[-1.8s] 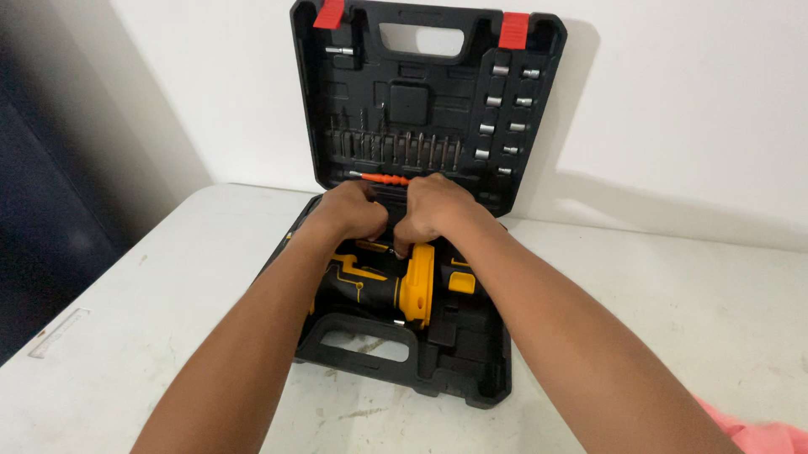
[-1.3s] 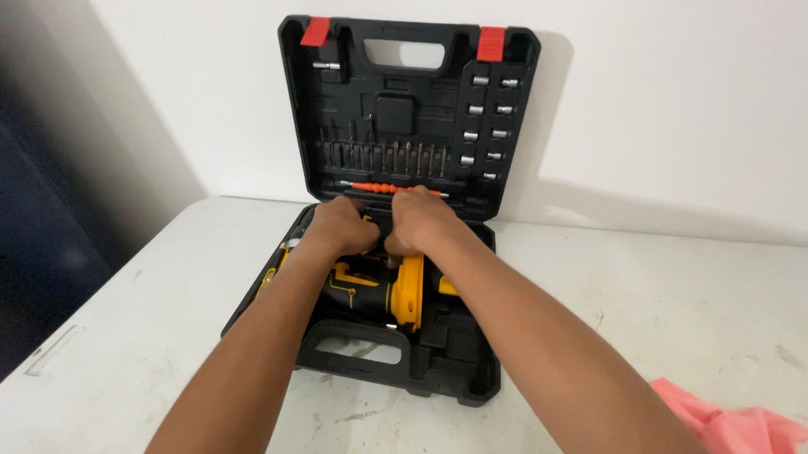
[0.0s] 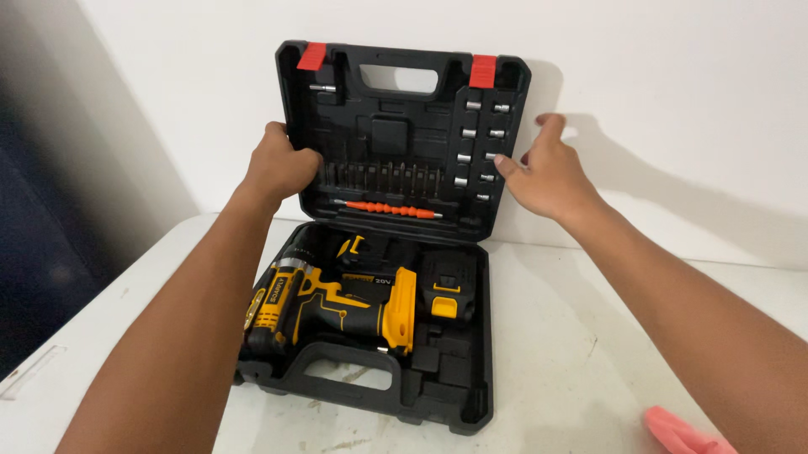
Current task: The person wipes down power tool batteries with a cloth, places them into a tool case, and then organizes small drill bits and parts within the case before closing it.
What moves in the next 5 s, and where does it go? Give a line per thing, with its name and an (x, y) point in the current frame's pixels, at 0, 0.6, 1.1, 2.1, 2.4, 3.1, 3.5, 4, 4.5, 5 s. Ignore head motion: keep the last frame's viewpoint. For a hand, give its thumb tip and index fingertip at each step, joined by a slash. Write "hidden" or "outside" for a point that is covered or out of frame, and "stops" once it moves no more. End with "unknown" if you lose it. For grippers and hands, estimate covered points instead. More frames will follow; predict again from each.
black plastic tool case: (385, 233) (388, 230) (388, 228) (356, 325) (357, 345) (389, 362) (407, 361) (405, 347) (421, 368) (412, 347)
left hand: (311, 160)/(285, 133) (314, 151)/(291, 136) (297, 155)/(283, 147) (200, 259)/(245, 263) (191, 345)/(230, 357) (236, 421)/(281, 440) (259, 419)/(292, 442) (275, 443)/outside outside/(282, 336) outside/(312, 347)
right hand: (502, 161)/(545, 123) (503, 160)/(518, 156) (507, 150)/(516, 164) (514, 255)/(477, 251) (511, 344)/(451, 339) (521, 420)/(490, 441) (527, 434)/outside (521, 444)/outside (534, 449)/(569, 391) (483, 452)/(506, 340)

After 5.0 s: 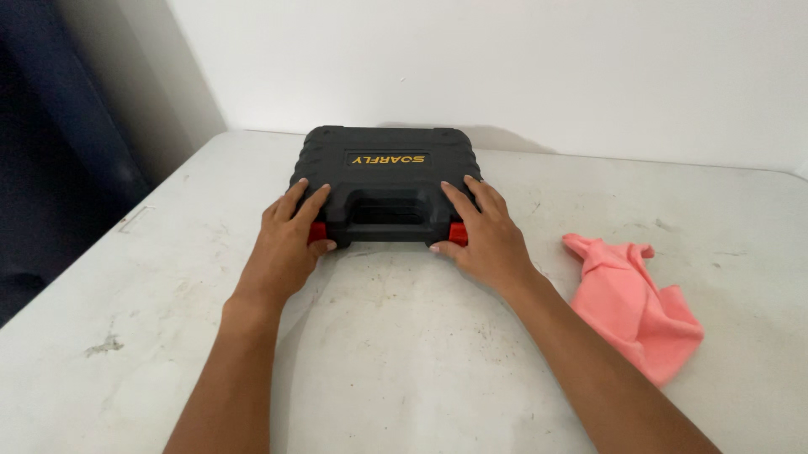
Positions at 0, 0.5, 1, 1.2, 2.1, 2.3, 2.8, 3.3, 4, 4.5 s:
pink cloth: (634, 305) (634, 305) (634, 305) (634, 305) (634, 305) (634, 305) (634, 305) (633, 326) (655, 332) (683, 340)
left hand: (334, 249)/(328, 185) (322, 253)/(326, 194) (320, 252)/(326, 195) (322, 252)/(325, 195) (317, 237)/(319, 193) (317, 246)/(320, 193) (327, 241)/(295, 184) (331, 199)/(323, 176) (535, 228)/(503, 197) (489, 232)/(460, 196)
right hand: (433, 252)/(446, 184) (434, 254)/(447, 188) (432, 256)/(447, 192) (432, 256)/(446, 193) (446, 235)/(446, 193) (444, 241)/(445, 193) (459, 239)/(474, 179) (550, 293)/(590, 225) (562, 287)/(604, 223) (602, 353)/(621, 260)

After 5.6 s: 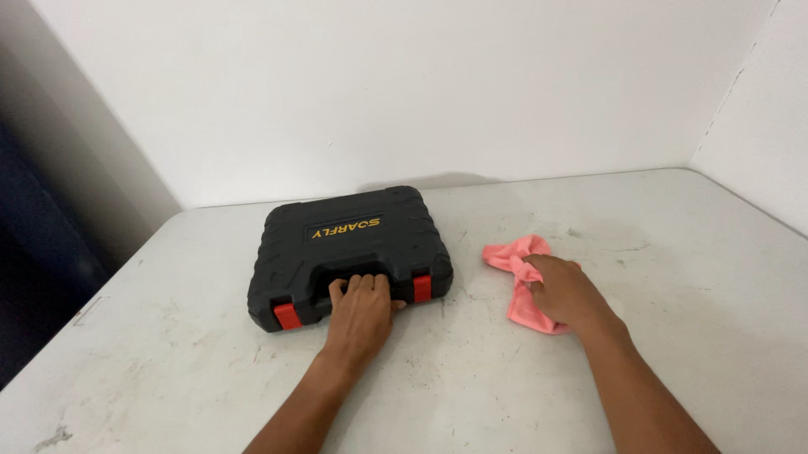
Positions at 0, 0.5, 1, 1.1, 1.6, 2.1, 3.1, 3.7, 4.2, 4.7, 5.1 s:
black plastic tool case: (348, 252) (353, 261) (317, 258) (317, 258) (352, 275) (339, 273) (341, 268) (355, 258) (361, 244) (371, 239) (383, 255)
pink cloth: (528, 284) (478, 252) (401, 208) (384, 212) (327, 232) (338, 244) (396, 252) (420, 236) (432, 226) (470, 226) (487, 240)
left hand: (401, 297)/(385, 291) (401, 314)/(387, 306) (358, 291)/(339, 288) (316, 256)/(306, 256) (278, 250)/(278, 232) (270, 251)/(272, 236) (282, 269)/(275, 258) (291, 256)/(287, 245) (299, 239)/(290, 229) (286, 241)/(293, 237) (296, 295)/(289, 293)
right hand: (541, 290)/(526, 264) (488, 243)/(491, 222) (404, 195)/(424, 174) (385, 199)/(406, 183) (302, 241)/(322, 223) (333, 246)/(349, 242) (391, 241)/(402, 242) (417, 240)/(419, 238) (429, 230)/(432, 229) (475, 236)/(476, 232) (491, 228)/(496, 223)

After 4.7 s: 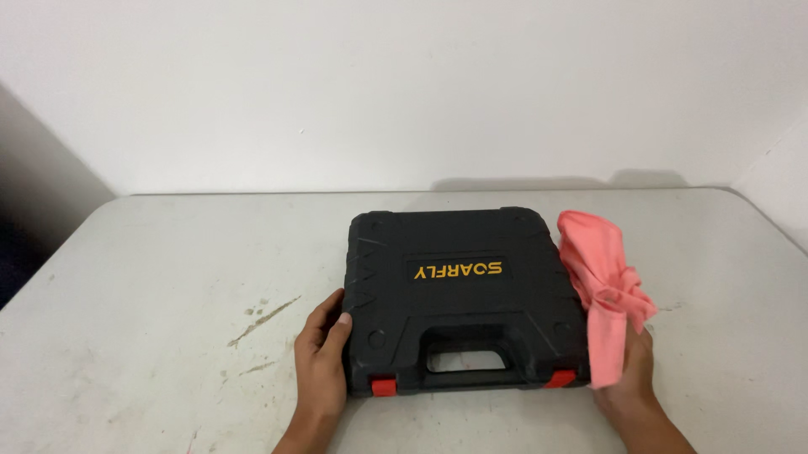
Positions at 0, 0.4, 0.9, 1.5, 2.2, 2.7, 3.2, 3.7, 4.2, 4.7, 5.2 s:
black plastic tool case: (463, 300) (468, 314) (466, 322) (451, 295) (464, 320) (461, 309) (460, 315) (470, 348) (470, 363) (471, 346) (469, 345)
pink cloth: (606, 290) (623, 307) (626, 323) (587, 303) (606, 331) (606, 307) (635, 359) outside outside stops
left hand: (346, 315)/(344, 294) (338, 369)/(327, 364) (326, 369)/(315, 387) (334, 332)/(333, 363) (335, 340)/(338, 375) (335, 334)/(339, 349) (332, 336)/(338, 338) (365, 428)/(336, 410) (374, 453)/outside (384, 426)/(404, 451) (388, 424)/(406, 428)
right hand: (621, 309)/(608, 295) (638, 297)/(635, 284) (624, 277)/(620, 266) (595, 306)/(591, 294) (615, 331)/(602, 321) (610, 318)/(594, 309) (638, 369)/(654, 360) outside (567, 438)/(554, 440) (567, 398)/(552, 411) (566, 408)/(544, 422)

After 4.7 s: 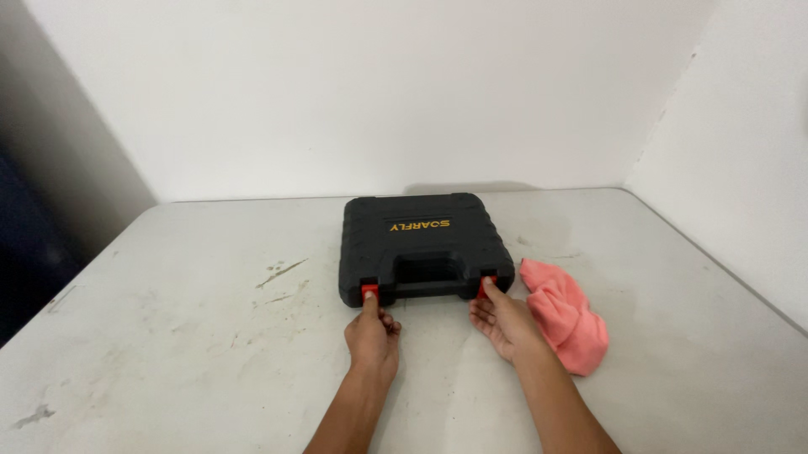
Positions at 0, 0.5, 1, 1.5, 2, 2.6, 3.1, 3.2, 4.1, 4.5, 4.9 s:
black plastic tool case: (424, 247) (422, 247) (423, 248) (420, 249) (420, 248) (417, 246) (404, 216) (401, 211) (399, 207) (402, 214) (398, 220)
left hand: (371, 293)/(384, 307) (373, 295)/(385, 303) (372, 294)/(387, 305) (372, 297)/(385, 308) (364, 290)/(373, 312) (349, 203)/(351, 234) (345, 144)/(349, 165) (342, 131)/(347, 152) (343, 108)/(349, 124) (346, 110)/(354, 129) (329, 151)/(332, 155)
right hand: (486, 280)/(480, 295) (483, 281)/(474, 299) (488, 275)/(478, 293) (486, 274)/(481, 300) (485, 273)/(489, 302) (495, 188)/(495, 217) (453, 135)/(449, 156) (449, 122)/(444, 142) (435, 99)/(432, 120) (436, 102)/(434, 120) (427, 133)/(432, 149)

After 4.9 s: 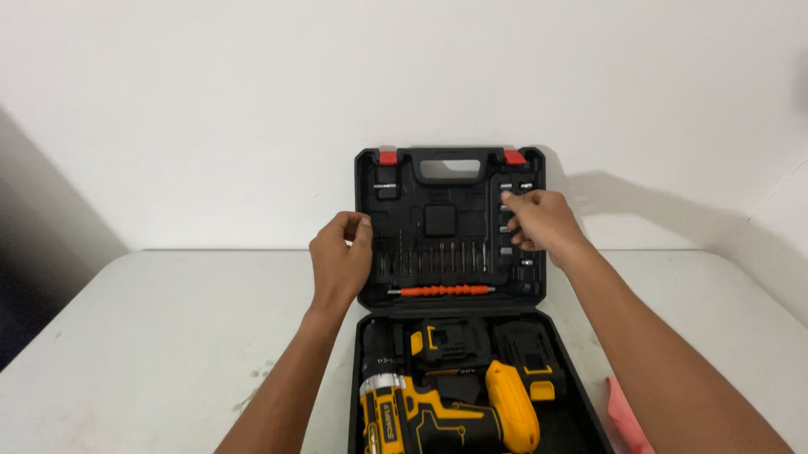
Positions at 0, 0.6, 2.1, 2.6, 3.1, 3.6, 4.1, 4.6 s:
orange flexible bit extension: (442, 290) (441, 300) (658, 300) (626, 363) (655, 380) stops
black and yellow battery: (530, 363) (530, 363) (530, 363) (530, 363) (530, 366) (531, 369) (622, 335) (652, 344)
left hand: (365, 220)/(367, 222) (380, 318)/(377, 306) (453, 304)/(442, 307) (433, 323)/(431, 324) (446, 371)/(442, 317) (446, 372)/(439, 319) (446, 370)/(439, 319) (448, 369)/(444, 313)
right hand: (506, 197)/(507, 215) (501, 310)/(509, 299) (625, 330)/(630, 347) (614, 396)/(643, 406) (552, 415)/(532, 336) (539, 427)/(522, 341) (609, 369)/(644, 315) (627, 372)/(681, 352)

